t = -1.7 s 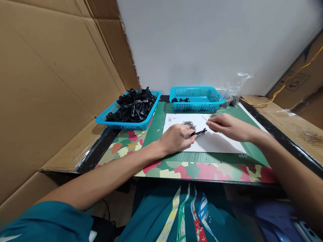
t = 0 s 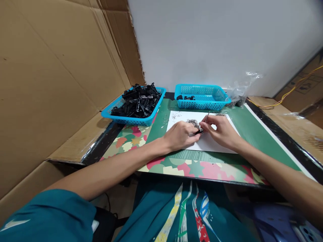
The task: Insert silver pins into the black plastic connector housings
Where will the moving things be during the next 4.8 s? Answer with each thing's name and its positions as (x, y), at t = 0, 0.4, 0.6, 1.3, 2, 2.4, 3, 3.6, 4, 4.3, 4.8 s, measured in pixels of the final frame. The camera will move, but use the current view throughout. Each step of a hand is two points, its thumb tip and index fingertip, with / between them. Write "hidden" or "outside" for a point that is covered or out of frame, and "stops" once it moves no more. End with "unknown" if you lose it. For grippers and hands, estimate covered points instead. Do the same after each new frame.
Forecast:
black plastic connector housing: (198, 132) (201, 120) (190, 108) (189, 104) (195, 116) (194, 114) (193, 113) (193, 113) (195, 113) stops
thin metal pick tool: (207, 117) (227, 101) hidden hidden hidden hidden hidden hidden hidden hidden hidden
left hand: (199, 135)/(196, 140) (194, 124)/(194, 121) (189, 111)/(186, 111) (191, 116)/(194, 116) (201, 127)/(201, 126) (197, 124)/(198, 126) (197, 126)/(199, 123) (196, 121)/(199, 123) (197, 121)/(200, 124) (199, 123)/(203, 124) (204, 126)/(205, 125)
right hand: (201, 121)/(205, 129) (222, 104)/(224, 116) (214, 115)/(212, 120) (200, 127)/(200, 130) (199, 118)/(203, 124) (198, 120)/(201, 125) (197, 120)/(201, 125) (215, 122)/(221, 126) (215, 125)/(217, 128) (213, 121)/(216, 125) (201, 122)/(201, 125)

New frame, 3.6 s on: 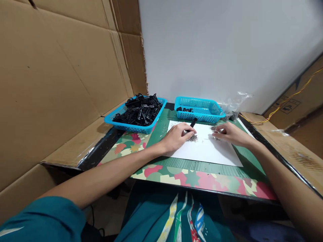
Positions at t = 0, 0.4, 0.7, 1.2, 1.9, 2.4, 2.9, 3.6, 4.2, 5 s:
black plastic connector housing: (192, 124) (194, 125) (195, 125) (196, 126) (195, 130) (197, 132) (197, 133) (195, 130) (195, 131) (197, 140)
left hand: (194, 132)/(197, 134) (196, 132)/(198, 135) (198, 134)/(200, 136) (202, 137)/(203, 136) (198, 139)/(199, 139) (202, 134)/(198, 142) (199, 134)/(197, 140) (199, 132)/(192, 138) (201, 137)/(196, 142) (200, 142)/(200, 137)
right hand: (212, 134)/(217, 138) (212, 137)/(213, 140) (210, 133)/(213, 137) (199, 133)/(199, 136) (197, 139)/(198, 140) (200, 134)/(201, 136) (200, 135)/(199, 136) (197, 134)/(196, 139) (196, 135)/(198, 140) (207, 136)/(209, 140)

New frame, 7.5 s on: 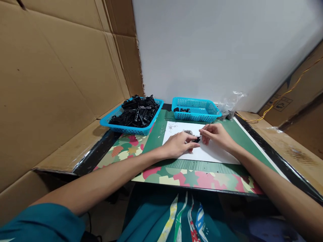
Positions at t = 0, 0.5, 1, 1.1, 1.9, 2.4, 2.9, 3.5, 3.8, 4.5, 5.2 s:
black plastic connector housing: (196, 140) (196, 139) (196, 135) (189, 123) (182, 109) hidden hidden hidden hidden hidden hidden
black plastic connector housing: hidden hidden hidden hidden hidden hidden hidden (133, 98) (154, 95) (192, 133) (192, 131)
left hand: (201, 145)/(199, 139) (201, 144)/(199, 145) (198, 136)/(198, 135) (192, 126)/(193, 121) (185, 107)/(173, 109) (141, 112)/(137, 109) (138, 121)/(140, 118) (134, 104)/(134, 101) (165, 92)/(164, 94) (203, 136)/(199, 138) (201, 134)/(199, 138)
right hand: (199, 129)/(203, 138) (197, 133)/(205, 142) (202, 124)/(207, 135) (205, 122)/(210, 134) (198, 140)/(199, 142) (199, 142)/(201, 146) (199, 140)/(202, 143) (200, 141)/(200, 145) (200, 141)/(200, 144) (201, 134)/(202, 137) (200, 131)/(200, 135)

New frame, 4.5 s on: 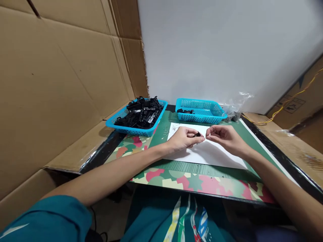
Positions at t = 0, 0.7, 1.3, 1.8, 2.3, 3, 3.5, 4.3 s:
black plastic connector housing: (196, 135) (196, 133) (192, 130) (192, 134) (206, 137) (203, 128) (204, 130) (205, 135)
left hand: (208, 139)/(204, 141) (206, 136)/(203, 140) (204, 132)/(200, 136) (200, 135)/(201, 133) (207, 149)/(216, 138) (195, 136)/(205, 132) (195, 137)/(206, 134) (202, 141)/(214, 133)

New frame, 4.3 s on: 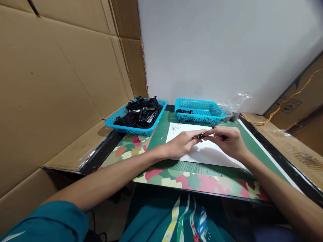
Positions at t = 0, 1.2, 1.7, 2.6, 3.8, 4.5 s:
black plastic connector housing: (203, 134) (197, 144) (197, 144) (196, 127) (199, 135) (203, 132)
left hand: (201, 140)/(212, 133) (198, 147)/(199, 148) (197, 146)/(198, 150) (198, 129)/(196, 127) (211, 137)/(207, 138) (206, 138)/(205, 136)
right hand: (206, 136)/(205, 138) (202, 131)/(204, 139) (200, 134)/(205, 142) (215, 133)/(219, 137) (205, 132)/(206, 135) (208, 129)/(209, 133)

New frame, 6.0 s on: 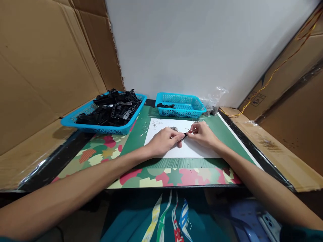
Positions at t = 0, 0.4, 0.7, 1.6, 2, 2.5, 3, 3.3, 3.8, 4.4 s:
black plastic connector housing: (184, 136) (183, 136) (181, 136) (186, 134) (189, 135) (182, 107) (168, 121) (168, 121) (169, 103) hidden
left hand: (186, 135)/(180, 148) (186, 136)/(179, 149) (185, 138)/(177, 149) (186, 135)/(178, 150) (187, 136)/(179, 150) (174, 119)/(174, 110) (165, 97)/(159, 104) (165, 115)/(157, 119) (156, 113)/(151, 116) (151, 94)/(147, 101)
right hand: (186, 133)/(190, 137) (194, 117)/(192, 128) (191, 119)/(192, 130) (186, 124)/(192, 134) (186, 125)/(191, 135) (195, 116)/(197, 129) (190, 124)/(195, 133) (192, 123)/(198, 133) (192, 124)/(198, 133) (197, 128)/(201, 132)

